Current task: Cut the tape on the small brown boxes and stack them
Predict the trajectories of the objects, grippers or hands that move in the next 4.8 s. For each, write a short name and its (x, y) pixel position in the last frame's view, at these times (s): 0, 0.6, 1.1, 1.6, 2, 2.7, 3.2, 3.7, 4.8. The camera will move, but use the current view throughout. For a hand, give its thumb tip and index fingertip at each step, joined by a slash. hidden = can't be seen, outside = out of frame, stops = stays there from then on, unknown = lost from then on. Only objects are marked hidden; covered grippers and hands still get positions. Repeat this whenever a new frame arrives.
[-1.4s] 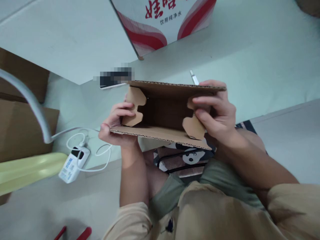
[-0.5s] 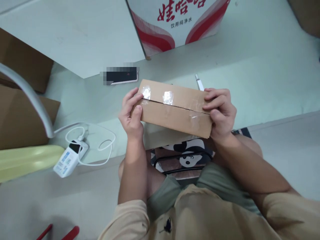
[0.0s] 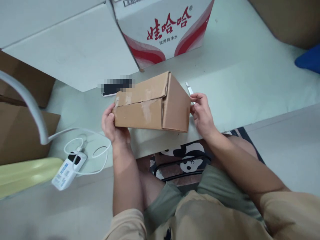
small brown cardboard box: (153, 105) (160, 84) (159, 105) (156, 107) (160, 108) stops
white utility knife: (190, 91) (190, 91) (190, 91) (190, 91) (190, 91) (197, 102) (193, 124) (190, 149) hidden
left hand: (109, 114)/(112, 106) (133, 109)/(144, 115) (152, 121)/(151, 128) (155, 130)/(160, 111) (154, 130)/(161, 112) (156, 128)/(164, 112) (157, 129)/(165, 111) (157, 129)/(165, 110) (153, 129)/(163, 110)
right hand: (193, 103)/(190, 99) (181, 129)/(171, 107) (184, 128)/(173, 116) (180, 133)/(167, 121) (197, 111)/(189, 104) (187, 130)/(189, 97) unknown

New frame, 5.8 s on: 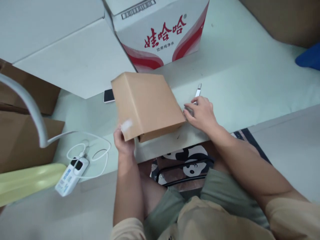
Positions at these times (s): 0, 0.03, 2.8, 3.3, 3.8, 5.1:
small brown cardboard box: (147, 107) (150, 105) (149, 113) (180, 56) outside hidden
small brown cardboard box: (26, 141) (26, 141) (26, 141) (26, 141) (26, 141) outside
white utility knife: (197, 95) (197, 95) hidden (196, 104) stops
left hand: (113, 127)/(130, 119) (113, 127)/(130, 119) (99, 130)/(108, 121) (93, 131)/(100, 127) (89, 126)/(98, 126) (75, 143)/(69, 149)
right hand: (186, 109)/(184, 107) (186, 109)/(183, 108) (190, 105)/(195, 107) unknown

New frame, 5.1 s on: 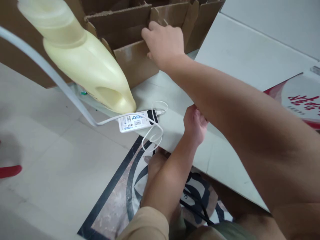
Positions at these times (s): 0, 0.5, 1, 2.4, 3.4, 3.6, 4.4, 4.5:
small brown cardboard box: (142, 43) (179, 57) (293, 104) outside outside outside outside outside
left hand: (199, 106)/(202, 109) (205, 105)/(216, 110) (189, 100)/(194, 105) (287, 137)/(271, 131) (250, 119)/(240, 119) (254, 122)/(241, 122) (261, 159)/(251, 148) (250, 156)/(244, 147)
right hand: (146, 52)/(145, 40) (177, 46)/(202, 37) (307, 144)/(307, 143) outside (307, 177)/(283, 153) (306, 189)/(292, 156) outside outside

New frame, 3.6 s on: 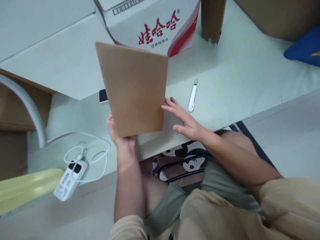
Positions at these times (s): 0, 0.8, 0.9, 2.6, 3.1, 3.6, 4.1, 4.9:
small brown cardboard box: (134, 90) (168, 96) (165, 97) (163, 125) stops
white utility knife: (193, 96) (193, 96) (193, 96) (176, 117) (170, 119) (167, 119) (168, 120) (169, 122)
left hand: (112, 115)/(119, 115) (158, 123)/(159, 114) (158, 123)/(159, 115) (142, 128)/(145, 116) stops
right hand: (171, 129)/(161, 106) (188, 115)/(177, 106) (184, 113)/(175, 109) (172, 128)/(163, 120) (165, 127)/(161, 121) (166, 122)/(159, 124) (169, 125)/(161, 124) (172, 126)/(163, 127)

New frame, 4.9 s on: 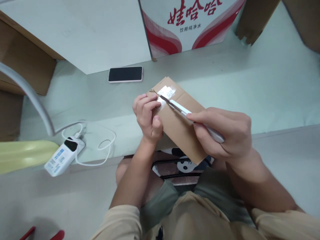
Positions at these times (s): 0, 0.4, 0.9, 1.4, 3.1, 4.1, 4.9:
small brown cardboard box: (182, 121) (182, 121) (181, 121) (182, 121) (152, 117) (180, 86) (185, 105)
white utility knife: (193, 118) (192, 119) (188, 118) (194, 122) (239, 78) stops
left hand: (157, 118)/(161, 107) (157, 118)/(162, 107) (157, 118)/(161, 106) (157, 118)/(161, 106) (121, 108)/(129, 105) (149, 111)/(150, 102) (146, 103)/(143, 96)
right hand: (196, 123)/(186, 122) (198, 126)/(187, 124) (193, 126)/(182, 123) (201, 131)/(189, 133) (210, 125)/(180, 111) (191, 115)/(219, 83) (259, 103)/(240, 104)

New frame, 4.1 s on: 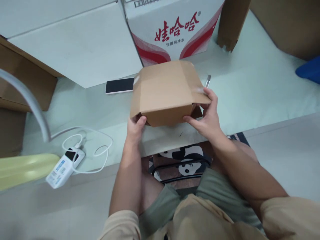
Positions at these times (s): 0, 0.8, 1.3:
small brown cardboard box: (169, 93) (175, 110) (169, 115)
left hand: (143, 117)/(144, 109) (141, 110)/(137, 104) unknown
right hand: (182, 118)/(202, 88) (235, 103)/(221, 105) (220, 91)/(219, 87)

